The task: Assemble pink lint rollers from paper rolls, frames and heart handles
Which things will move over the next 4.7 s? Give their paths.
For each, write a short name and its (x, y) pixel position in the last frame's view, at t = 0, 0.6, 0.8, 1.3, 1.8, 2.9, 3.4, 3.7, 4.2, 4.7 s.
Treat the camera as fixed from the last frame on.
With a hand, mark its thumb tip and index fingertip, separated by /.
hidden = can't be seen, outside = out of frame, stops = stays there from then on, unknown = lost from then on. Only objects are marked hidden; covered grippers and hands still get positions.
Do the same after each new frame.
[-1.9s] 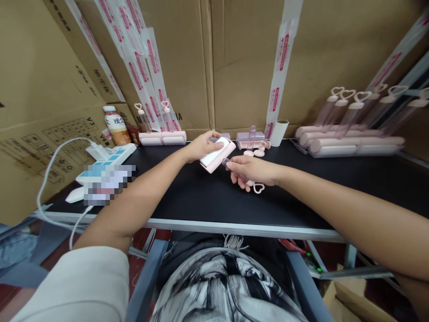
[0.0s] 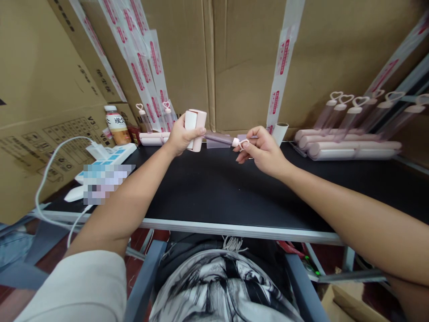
left hand: (208, 131)/(197, 120) (207, 132)/(198, 119) (207, 132)/(198, 118) (208, 134)/(198, 120) (208, 135)/(198, 120) (208, 136)/(200, 117) (214, 146)/(207, 126) (209, 140)/(202, 119) (213, 144)/(206, 124) (211, 144)/(205, 120)
right hand: (240, 143)/(249, 140) (237, 151)/(249, 146) (238, 150)/(247, 144) (237, 153)/(246, 149) (238, 155)/(247, 148) (242, 156)/(244, 150) (235, 170)/(239, 165) (242, 165)/(242, 156) (234, 167)/(239, 161) (238, 170)/(240, 159)

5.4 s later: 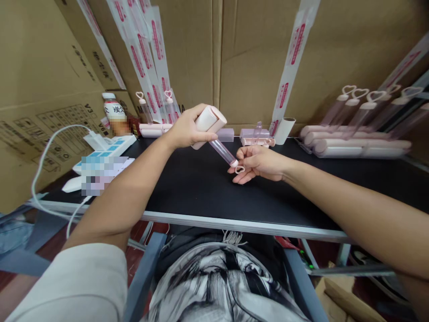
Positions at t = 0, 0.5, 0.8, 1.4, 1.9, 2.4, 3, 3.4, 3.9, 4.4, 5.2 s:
pink lint roller with heart handle: (210, 126) (215, 126) (209, 124) (202, 118) (202, 117) (202, 116) (204, 117) (216, 125) (210, 118) (213, 121) (199, 114)
left hand: (220, 142)/(215, 117) (223, 142)/(218, 117) (219, 136)/(212, 113) (212, 129)/(205, 104) (213, 127)/(206, 103) (214, 127)/(206, 102) (216, 130)/(207, 104) (224, 143)/(220, 113) (219, 138)/(214, 105) (220, 142)/(218, 109) (208, 128)/(202, 102)
right hand: (235, 169)/(241, 159) (240, 174)/(241, 161) (238, 161)/(238, 154) (242, 150)/(240, 144) (239, 151)/(242, 143) (244, 148)/(242, 141) (243, 154)/(244, 145) (238, 172)/(242, 160) (242, 165)/(242, 152) (233, 169)/(242, 159) (240, 155)/(242, 149)

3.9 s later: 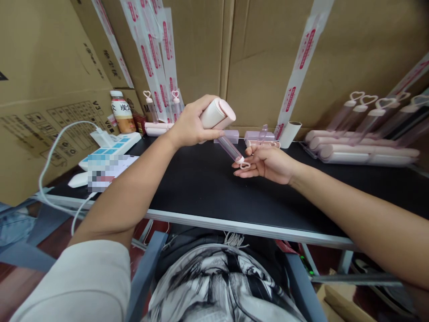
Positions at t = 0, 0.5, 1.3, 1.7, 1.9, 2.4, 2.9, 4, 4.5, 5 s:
pink lint roller with heart handle: (218, 119) (220, 122) (208, 115) (205, 112) (205, 111) stops
left hand: (226, 138)/(222, 106) (227, 143)/(226, 110) (216, 129)/(210, 103) (213, 125)/(207, 101) (213, 124)/(207, 99) (212, 122)/(207, 97) (213, 123)/(206, 97) stops
right hand: (248, 166)/(248, 154) (239, 170)/(248, 161) (246, 157)/(249, 151) (251, 154)/(249, 152) (253, 155)/(245, 151) (255, 153)/(245, 149) (251, 152)/(245, 151) (251, 148)/(254, 145) (252, 150)/(255, 145) (252, 153)/(254, 149)

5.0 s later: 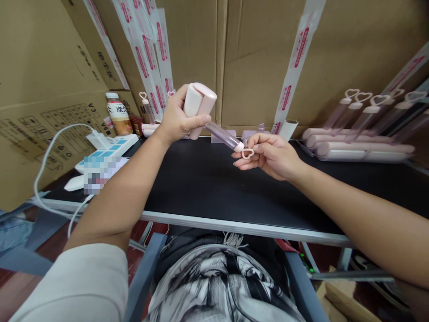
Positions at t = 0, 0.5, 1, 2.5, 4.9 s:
pink lint roller with heart handle: (201, 109) (202, 109) (202, 109) (205, 116) (232, 133)
translucent purple roller cover: (229, 134) (229, 134) (229, 134) (229, 134) (212, 137)
left hand: (210, 125)/(202, 97) (211, 126)/(203, 95) (211, 126)/(203, 97) (211, 129)/(207, 107) (219, 143)/(216, 132)
right hand: (248, 152)/(250, 149) (249, 149)/(250, 145) (249, 152)/(251, 145) (254, 160)/(248, 157) (244, 153)/(249, 154)

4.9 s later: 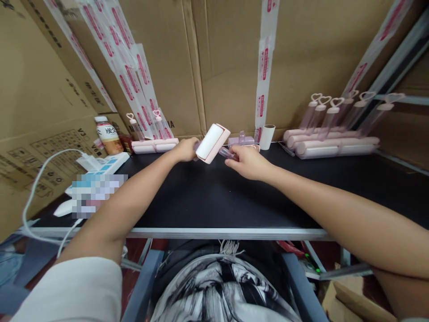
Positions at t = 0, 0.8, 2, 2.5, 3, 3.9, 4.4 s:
pink lint roller with heart handle: (214, 144) (216, 151) (305, 137) (363, 150) (360, 154) stops
translucent purple roller cover: (198, 149) (204, 146) (300, 143) (358, 157) stops
pink round end cap: hidden hidden (249, 158) (249, 158) (249, 158) (237, 159) (221, 164)
left hand: (206, 154)/(203, 143) (205, 159)/(202, 140) (221, 164)/(220, 160) (217, 170)/(217, 165) (216, 171)/(217, 166) (221, 172)/(221, 164) (223, 171)/(224, 164)
right hand: (227, 161)/(232, 162) (226, 166)/(229, 165) (319, 90)/(328, 87) (384, 113)/(392, 109) (382, 115)/(423, 97) (236, 161)/(243, 165) (241, 151)/(241, 153)

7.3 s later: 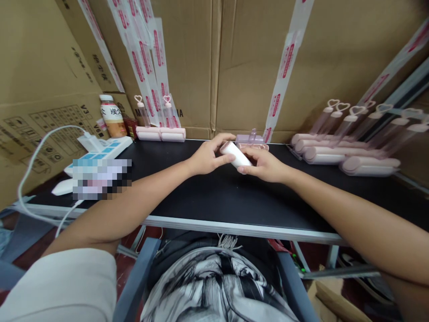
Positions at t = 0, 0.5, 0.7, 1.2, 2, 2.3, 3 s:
white paper roll: (237, 157) (222, 146) (221, 146) (223, 145) (226, 144) stops
pink round end cap: hidden (247, 159) (248, 162) (243, 161) (239, 153) stops
left hand: (236, 158)/(235, 140) (218, 136)/(211, 135) (217, 135)/(211, 136) (215, 133)/(211, 136) (218, 132)/(213, 134) (219, 132)/(214, 134) (218, 129)/(214, 134)
right hand: (236, 172)/(232, 158) (248, 161)/(248, 161) (245, 165)/(242, 154) (242, 166)/(238, 162) (241, 151)/(241, 155) (242, 149)/(244, 152) (237, 158)/(242, 157)

